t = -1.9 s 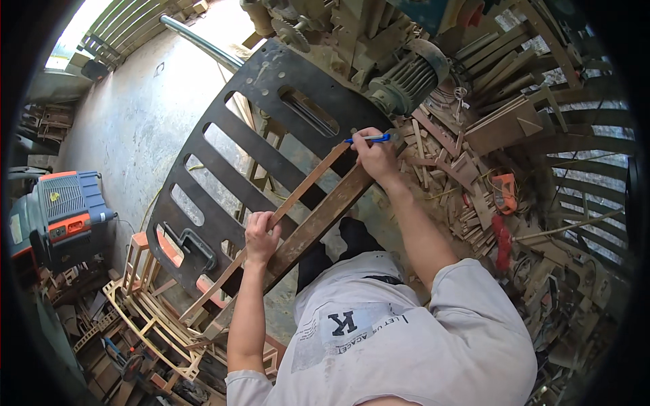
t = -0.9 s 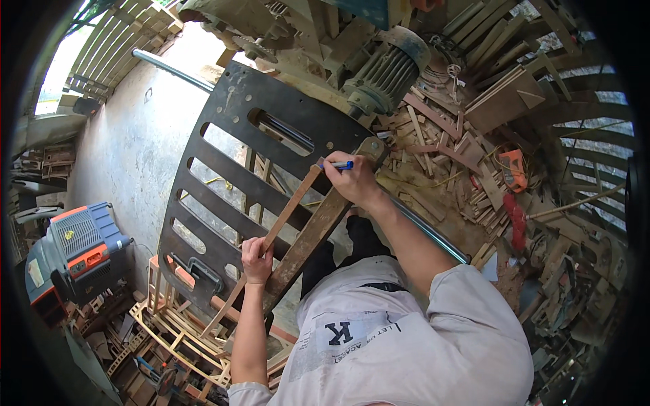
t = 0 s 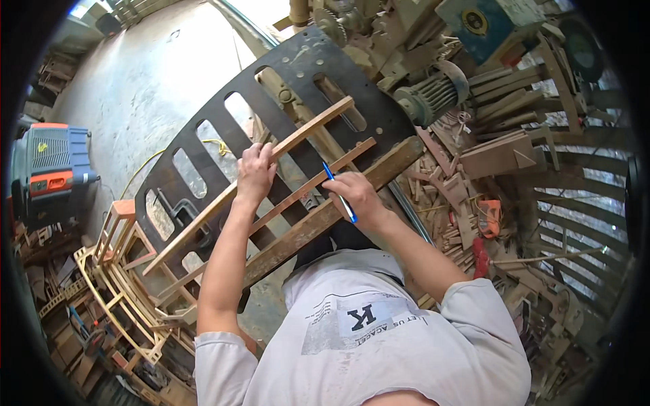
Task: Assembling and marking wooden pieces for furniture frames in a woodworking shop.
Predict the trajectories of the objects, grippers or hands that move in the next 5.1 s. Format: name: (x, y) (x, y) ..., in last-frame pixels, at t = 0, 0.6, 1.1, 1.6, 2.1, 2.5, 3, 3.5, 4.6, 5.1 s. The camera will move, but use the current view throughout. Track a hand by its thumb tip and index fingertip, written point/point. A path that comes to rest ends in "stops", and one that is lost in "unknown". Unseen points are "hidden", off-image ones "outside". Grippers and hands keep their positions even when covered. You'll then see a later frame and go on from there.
blue pen: (339, 192) (342, 173) (365, 170) (363, 181) (370, 181) (366, 181) stops
long curved reddish wooden strip: (274, 212) (299, 201) (279, 237) (323, 216) (336, 214) (332, 215) stops
left hand: (275, 163)/(270, 146) (302, 210)/(301, 201) (321, 205)/(317, 204) (294, 232)/(287, 234) (298, 232)/(292, 235) (295, 233)/(287, 237) (291, 227)/(283, 232) stops
right hand: (336, 195)/(329, 184) (336, 178)/(335, 167) (357, 171)/(354, 163) (358, 183)/(362, 180) (365, 182)/(368, 176) (361, 184)/(367, 181) stops

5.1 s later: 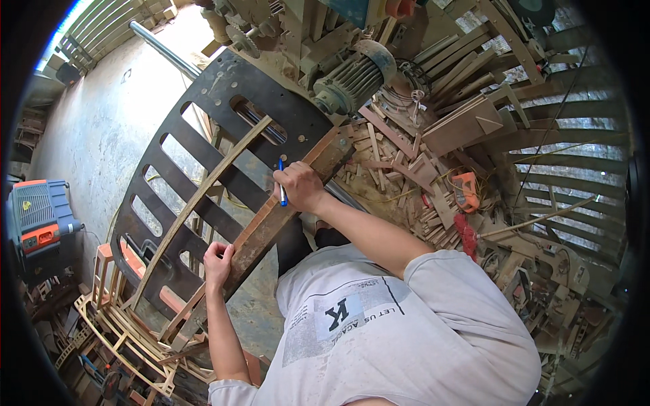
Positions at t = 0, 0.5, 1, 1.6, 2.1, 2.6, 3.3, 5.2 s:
long curved reddish wooden strip: (253, 225) (256, 225) (257, 223) (253, 222) (251, 221) (253, 223) (256, 226) (188, 215)
left hand: (231, 246)/(227, 251) (234, 248)/(231, 254) (233, 247)/(229, 253) (230, 244)/(226, 252) (229, 243)/(226, 249) (231, 243)/(227, 249) (233, 247)/(231, 252) (180, 220)/(179, 214)
right hand: (279, 186)/(284, 182) (283, 188)/(286, 181) (281, 187)/(286, 183) (277, 186)/(282, 183) (276, 184)/(281, 180) (280, 184)/(285, 181) (283, 188)/(288, 184) (461, 17)/(456, 8)

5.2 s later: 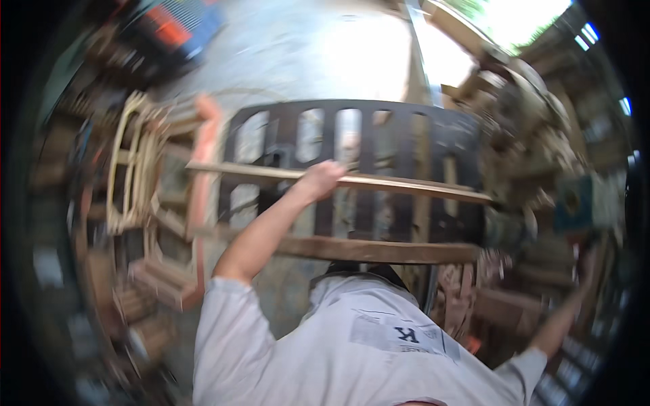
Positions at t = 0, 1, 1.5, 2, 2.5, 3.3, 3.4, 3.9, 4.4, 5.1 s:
blue pen: hidden (189, 307) (173, 296) (173, 225) (158, 230) (177, 235) hidden hidden hidden (147, 187)
long curved pale wooden strip: (340, 178) (149, 350) (140, 351) (165, 327) (169, 294) (154, 268) (162, 271) (162, 265) (166, 297) (170, 292)
long curved reddish wooden strip: (350, 184) (152, 340) (143, 314) (168, 224) (156, 229) (154, 263) (162, 260) (164, 248) (176, 273) (175, 273)
wooden seat frame with plywood edge: (175, 167) (175, 167) (175, 167) (175, 167) (175, 167) (175, 167) (175, 167) (175, 167) (187, 191) (155, 184)
left hand: (340, 178)/(344, 175) (153, 338)/(148, 332) (133, 349)/(135, 344) (163, 322)/(168, 327) (165, 289)/(170, 294) (153, 273)/(155, 276) (159, 275)/(162, 278) (154, 261)/(158, 266) (172, 273)/(171, 276) (177, 288)/(177, 291)
right hand: (586, 253)/(590, 244) (193, 315)/(187, 303) (173, 303)/(176, 296) (170, 230)/(179, 227) (155, 235)/(163, 236) (173, 238)/(181, 237) (169, 231)/(176, 229) (162, 196)/(165, 195) (200, 201)/(202, 200) (147, 190)/(149, 186)

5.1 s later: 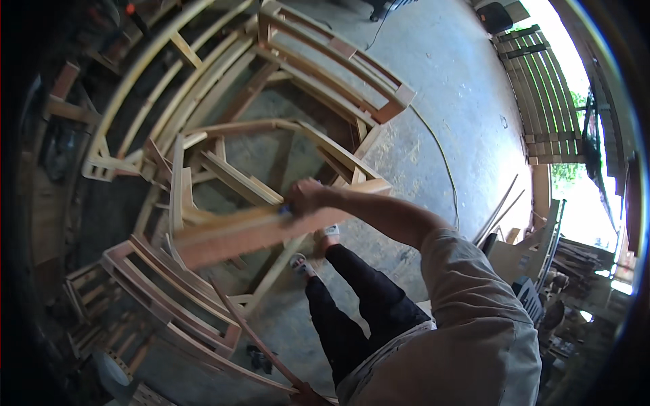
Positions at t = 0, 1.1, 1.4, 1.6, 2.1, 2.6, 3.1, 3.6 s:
blue pen: (285, 210) (579, 153) (573, 118) (560, 86) (504, 24) (459, 2) (454, 16) (447, 31)
long curved pale wooden strip: (259, 378) (313, 180) (340, 138) (345, 123) (396, 82) (483, 93) (496, 84) (510, 132)
long curved reddish wooden strip: (266, 350) (329, 190) (350, 149) (356, 130) (399, 80) (467, 90) (489, 83) (503, 124)
wooden seat frame with plywood edge: (274, 188) (583, 146) (576, 112) (557, 75) (494, 12) outside outside outside
left hand: (301, 385)/(297, 387) (344, 233)/(322, 237) (364, 181)/(344, 185) (371, 151)/(355, 153) (434, 106)/(424, 110) (513, 110)/(511, 118) (512, 90)/(511, 95) (515, 123)/(518, 127)
right hand: (292, 223)/(286, 209) (574, 150)/(570, 161) (566, 113)/(564, 121) (555, 80)/(550, 85) (502, 12)/(498, 12) outside outside (441, 24)/(440, 30)

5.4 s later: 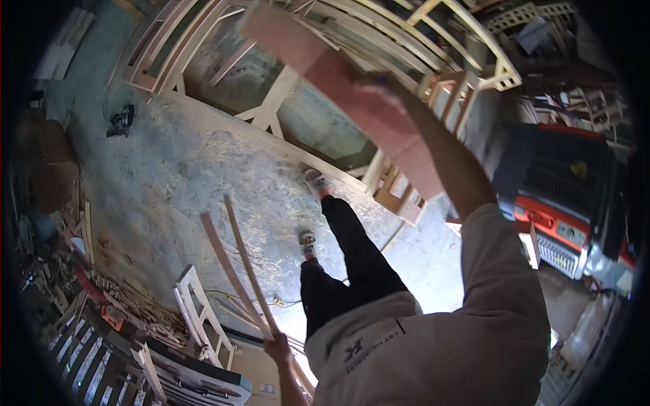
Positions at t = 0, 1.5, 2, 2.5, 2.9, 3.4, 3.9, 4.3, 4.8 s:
blue pen: hidden (492, 348) (511, 316) (513, 278) (495, 284) (456, 295) hidden hidden hidden
long curved pale wooden strip: (249, 304) (413, 235) (449, 219) (456, 305) (421, 350) (378, 324) (296, 290) (168, 171) (117, 156)
long curved reddish wooden strip: (260, 296) (338, 199) (352, 186) (377, 284) (388, 342) (386, 314) (307, 277) (286, 143) (359, 124)
wooden seat frame with plywood edge: (345, 107) (486, 329) (505, 296) (508, 261) (485, 243) (489, 251) stops
left hand: (281, 333)/(277, 337) (406, 266)/(396, 261) (440, 249)/(435, 243) (448, 321)/(437, 325) (428, 354)/(425, 359) (398, 347)/(390, 344) (320, 328)/(315, 326) (174, 179)/(174, 195) (119, 167)/(116, 182)
right hand: (357, 85)/(355, 86) (496, 339)/(492, 333) (517, 308)/(516, 301) (520, 274)/(519, 266) (509, 255)/(500, 252) (450, 299)/(455, 294) (347, 277)/(350, 263) (268, 86)/(270, 99) (357, 126)/(369, 137)

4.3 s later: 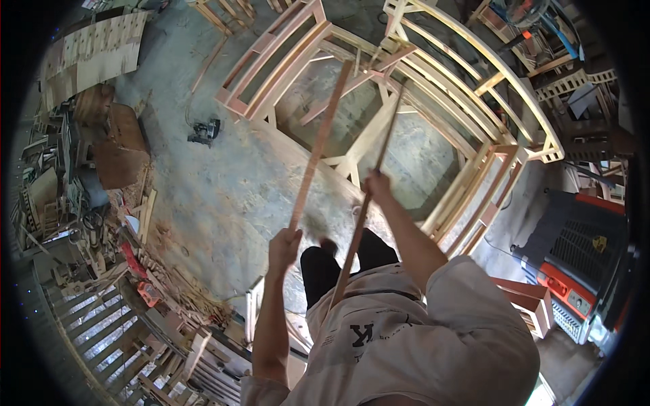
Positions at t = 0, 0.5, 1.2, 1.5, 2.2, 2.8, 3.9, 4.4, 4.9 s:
blue pen: hidden hidden (309, 92) (322, 54) (328, 45) (331, 49) (327, 58) (331, 46) (310, 74)
long curved pale wooden strip: (294, 223) (223, 179) (227, 102) (239, 66) (267, 4) outside (275, 28) stops
long curved reddish wooden strip: (367, 201) (424, 192) (397, 135) stops
left hand: (300, 232)/(294, 240) (234, 200)/(227, 210) (222, 137)/(222, 141) (238, 94)/(233, 105) (246, 29)/(240, 38) (259, 20)/(248, 23) (265, 42)/(264, 40) (264, 45)/(261, 39) (249, 53)/(238, 58)
right hand: (367, 167)/(367, 177) (423, 198)/(430, 207) (301, 89)/(311, 93) (319, 50)/(327, 53) (324, 42)/(330, 46) (329, 47)/(334, 50) (319, 58)/(324, 59) (327, 43)/(324, 50) (303, 68)/(315, 78)

